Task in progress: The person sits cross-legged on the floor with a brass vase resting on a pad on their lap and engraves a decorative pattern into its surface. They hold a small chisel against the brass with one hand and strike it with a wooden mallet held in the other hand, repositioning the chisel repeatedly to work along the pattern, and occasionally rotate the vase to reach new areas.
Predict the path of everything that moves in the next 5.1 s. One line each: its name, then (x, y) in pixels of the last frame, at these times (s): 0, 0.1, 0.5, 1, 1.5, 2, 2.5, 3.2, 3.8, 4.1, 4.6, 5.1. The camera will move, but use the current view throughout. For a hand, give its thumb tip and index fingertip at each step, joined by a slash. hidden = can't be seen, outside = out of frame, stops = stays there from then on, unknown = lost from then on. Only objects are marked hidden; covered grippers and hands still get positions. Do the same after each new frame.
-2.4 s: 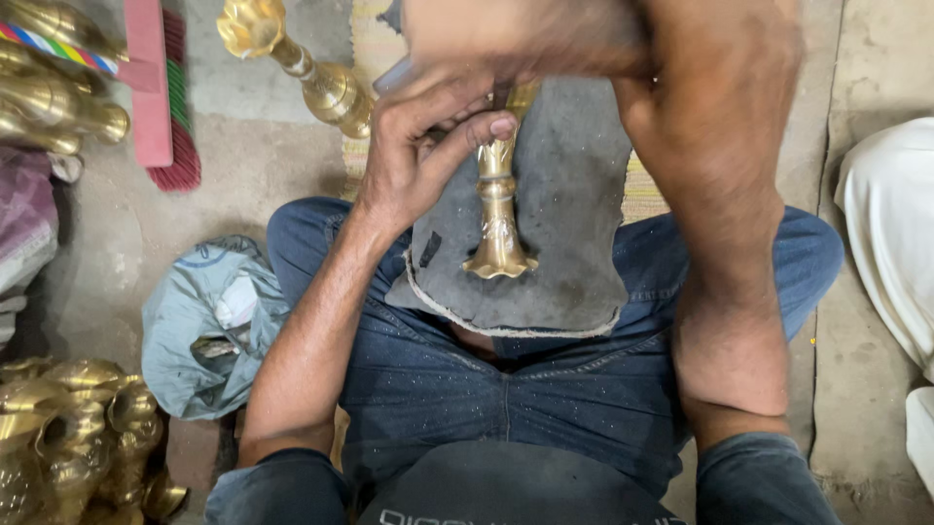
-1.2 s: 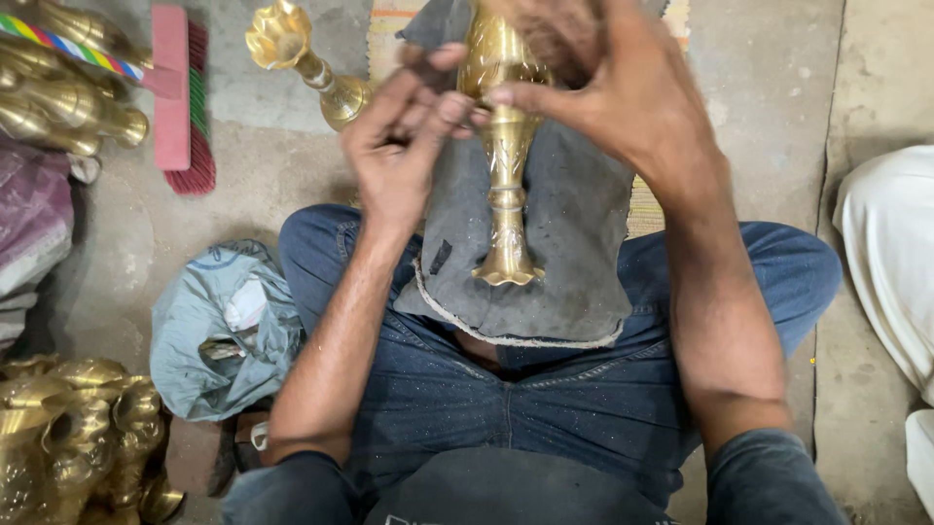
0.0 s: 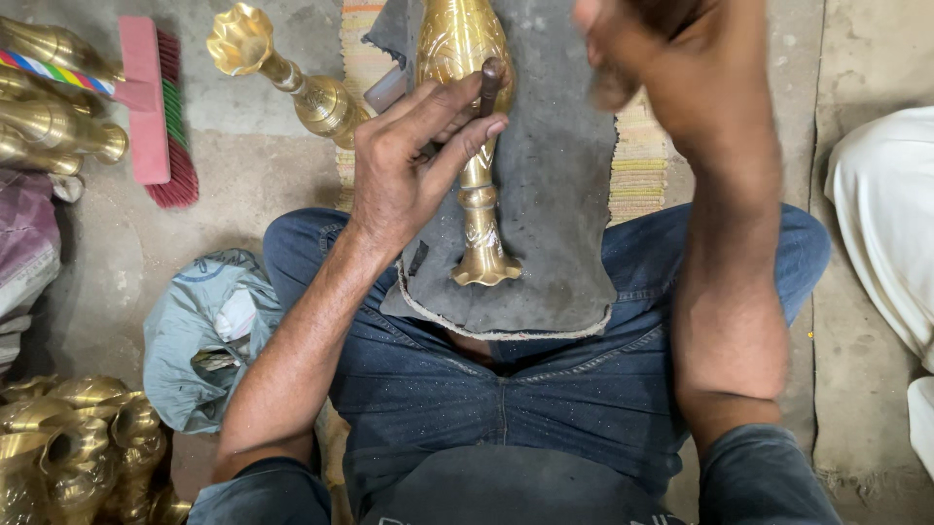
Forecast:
small metal chisel: (487, 90) (488, 102) (491, 83) (492, 89) (496, 85) (498, 86) (490, 104) (442, 97) (398, 90) (475, 98) (474, 87) (492, 85)
wooden block mallet: (628, 51) (565, 38) (616, 22) (561, 32) (572, 22) (635, 24) (556, 42) (570, 34) (622, 2) (583, 11) (563, 17) (588, 28)
left hand: (494, 132)/(480, 82) (494, 134)/(483, 85) (495, 125)/(479, 76) (498, 124)/(485, 75) (498, 121)/(487, 64) (497, 123)/(486, 70) (497, 121)/(489, 89) (490, 126)/(488, 92) (420, 111)/(399, 71) (483, 135)/(470, 87) (485, 124)/(477, 86) (494, 128)/(484, 77)
right hand: (597, 31)/(604, 26) (606, 39)/(618, 1) (615, 41)/(622, 35) (613, 28)/(629, 32) (616, 22)/(639, 9) (612, 27)/outside (614, 38)/outside (633, 54)/(638, 6) (639, 33)/outside (618, 46)/outside (585, 52)/outside (619, 67)/(627, 6)

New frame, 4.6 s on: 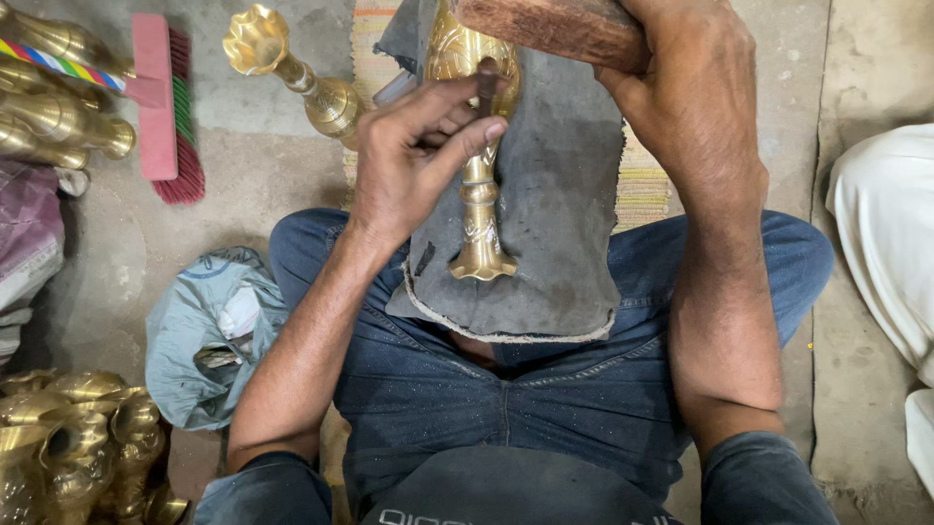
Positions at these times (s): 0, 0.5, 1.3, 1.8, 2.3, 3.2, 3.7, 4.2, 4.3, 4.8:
small metal chisel: (486, 92) (504, 90) (504, 90) (503, 91) (504, 95) (501, 98) (495, 100) (498, 91) (495, 100) (497, 84)
wooden block mallet: (576, 26) (601, 38) (645, 47) (641, 46) (595, 59) (591, 59) (592, 54) (621, 49) (581, 62) (610, 39)
right hand: (596, 61)/(613, 5) (630, 77)/(640, 17) (612, 71)/(655, 50) (611, 68)/(647, 45) (622, 91)/(637, 48) (616, 96)/(634, 57) (621, 72)/(643, 41) (621, 70)/(654, 44) (624, 88)/(633, 46) (620, 77)/(632, 61)

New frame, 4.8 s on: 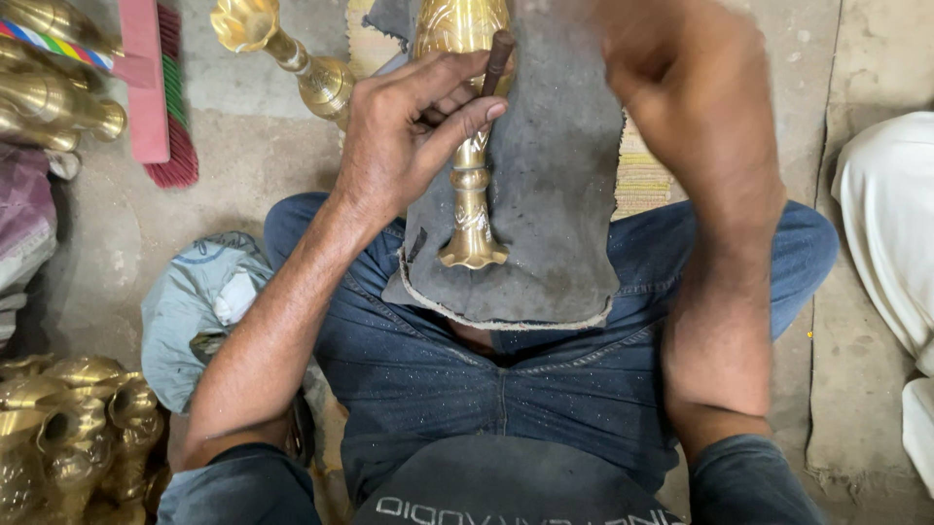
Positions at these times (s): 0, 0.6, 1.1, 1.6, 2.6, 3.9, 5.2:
small metal chisel: (495, 66) (492, 67) (491, 64) (490, 65) (483, 67) (477, 72) (469, 91)
wooden block mallet: (613, 17) (618, 22) (652, 28) (670, 26) outside outside (564, 14)
left hand: (493, 110)/(487, 63) (492, 114)/(483, 64) (489, 113)/(480, 66) (490, 112)/(481, 59) (492, 112)/(477, 64) (493, 110)/(475, 59) (488, 115)/(472, 93)
right hand: (622, 58)/(635, 41) (646, 56)/(659, 30) (622, 61)/(641, 34) (647, 62)/(659, 18) (656, 31)/outside (636, 28)/outside (631, 16)/outside

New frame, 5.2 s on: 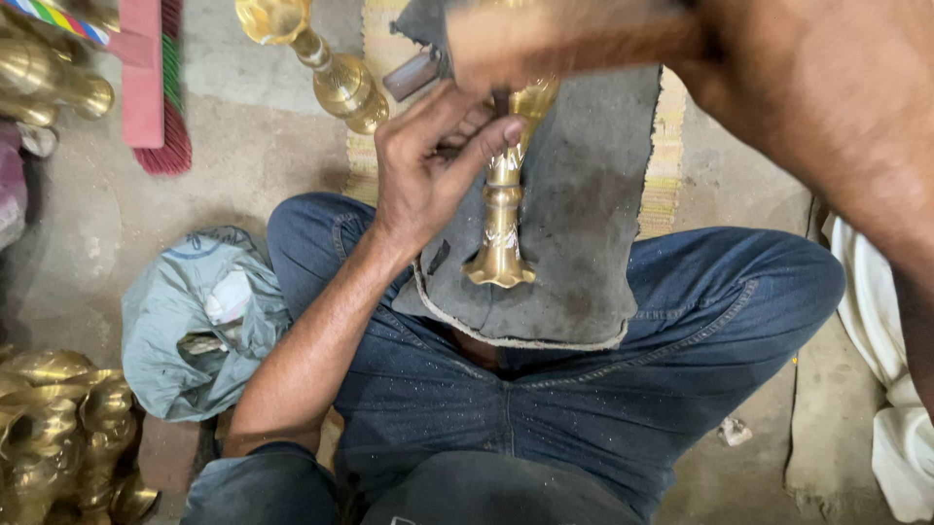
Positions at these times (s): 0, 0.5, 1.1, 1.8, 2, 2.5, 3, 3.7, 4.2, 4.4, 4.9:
small metal chisel: (501, 104) (495, 89) (497, 103) (495, 89) (498, 96) (493, 90) (493, 91) (494, 109) (486, 102) (486, 114) (348, 169)
wooden block mallet: (606, 36) (641, 12) (596, 37) (597, 15) (597, 28) (673, 14) (600, 21) (584, 44) (585, 3) (575, 9) (539, 27)
left hand: (517, 129)/(503, 106) (512, 130)/(503, 81) (511, 125)/(496, 89) (511, 130)/(501, 79) (513, 130)/(504, 85) (511, 130)/(500, 82) (509, 129)/(499, 82) (509, 131)/(497, 99) (501, 139)/(499, 94) (503, 150)/(496, 105) (358, 161)/(345, 140)
right hand: (673, 46)/(711, 31) (675, 47)/(707, 38) (667, 35)/(712, 34) (679, 30)/(713, 24) (670, 36)/(699, 34) (670, 40)/(695, 39) (669, 54)/(699, 53) (662, 54)/(696, 44) (650, 51)/(668, 6) (631, 62)/(650, 5) (525, 132)/outside

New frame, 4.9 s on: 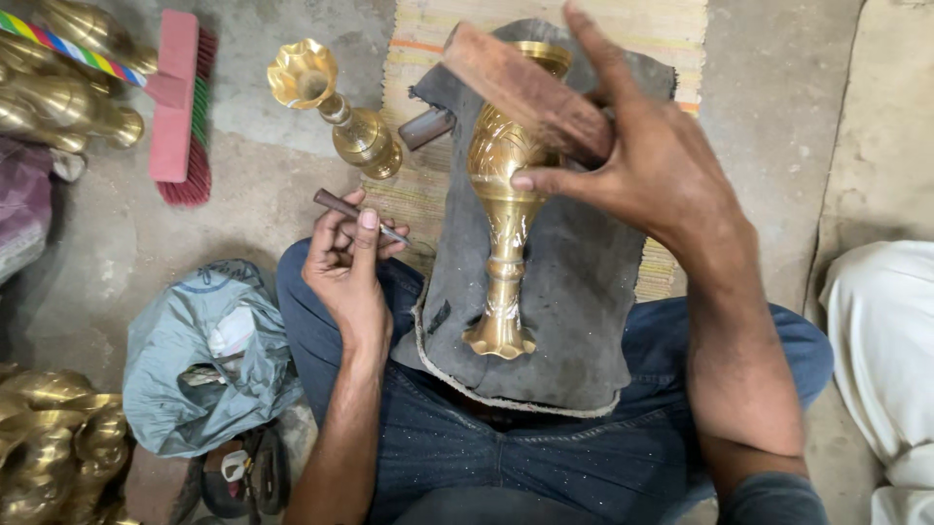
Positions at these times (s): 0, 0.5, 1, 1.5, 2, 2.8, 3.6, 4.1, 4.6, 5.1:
small metal chisel: (359, 217) (477, 183) (479, 168) (495, 184) (495, 178) (495, 167) (498, 169) (503, 162) (501, 169) (489, 161)
wooden block mallet: (547, 105) (565, 91) (606, 85) (614, 136) (604, 142) (617, 120) (600, 123) (629, 112) (617, 131) (610, 112)
left hand: (369, 211)/(359, 190) (491, 203)/(464, 163) (500, 189)/(478, 152) (506, 196)/(486, 173) (504, 194)/(492, 175) (511, 196)/(494, 155) (512, 191)/(492, 152) (515, 190)/(501, 148) (509, 185)/(499, 152) (502, 184)/(495, 143)
right hand: (530, 198)/(589, 26) (544, 185)/(564, 42) (563, 142)/(606, 40) (670, 139)/(699, 83) (684, 153)/(696, 115) (688, 174)/(681, 129) (678, 172)/(683, 117) (662, 168)/(679, 113) (685, 168)/(687, 112) (673, 159)/(689, 117)

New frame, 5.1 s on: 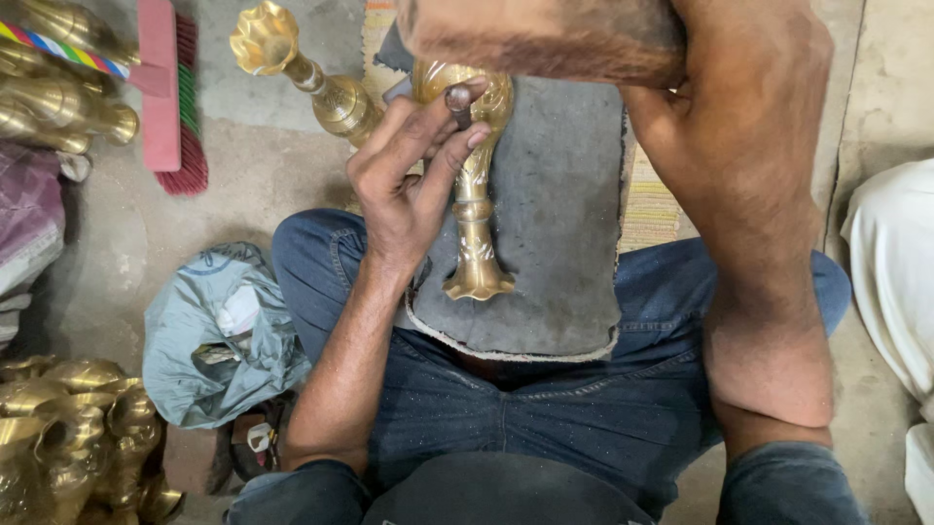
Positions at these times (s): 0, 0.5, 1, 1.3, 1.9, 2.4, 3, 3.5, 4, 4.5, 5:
engraved brass vase: (467, 137) (467, 137) (467, 137) (469, 126) (549, 124) (560, 131) (557, 132) (551, 142) (551, 142) (550, 131) (546, 134)
small metal chisel: (461, 109) (453, 105) (465, 113) (463, 253) (623, 285) (509, 160) (549, 109) (556, 103) (562, 98) (495, 89) (578, 102)
wooden block mallet: (576, 36) (571, 16) (583, 40) outside outside (696, 35) (643, 32) (667, 74) (683, 42) (609, 40) (722, 34)
grey work pad: (521, 178) (521, 178) (521, 178) (521, 178) (523, 174) (543, 175) stops
left hand: (479, 134)/(465, 89) (471, 131)/(449, 96) (480, 127)/(459, 103) (503, 232)/(492, 224) (630, 301)/(635, 272) (527, 183)/(516, 173) (566, 141)/(560, 82) (570, 141)/(571, 111) (566, 138)/(552, 91) (519, 122)/(495, 73) (574, 140)/(573, 83)
right hand: (651, 82)/(659, 28) (653, 75)/(669, 24) (655, 69)/(702, 26) (514, 15)/outside (595, 35)/(635, 4) (622, 42)/outside (601, 76)/(650, 5) (739, 100)/(742, 38) (732, 103)/(754, 40) (554, 106)/outside (692, 57)/(738, 20)

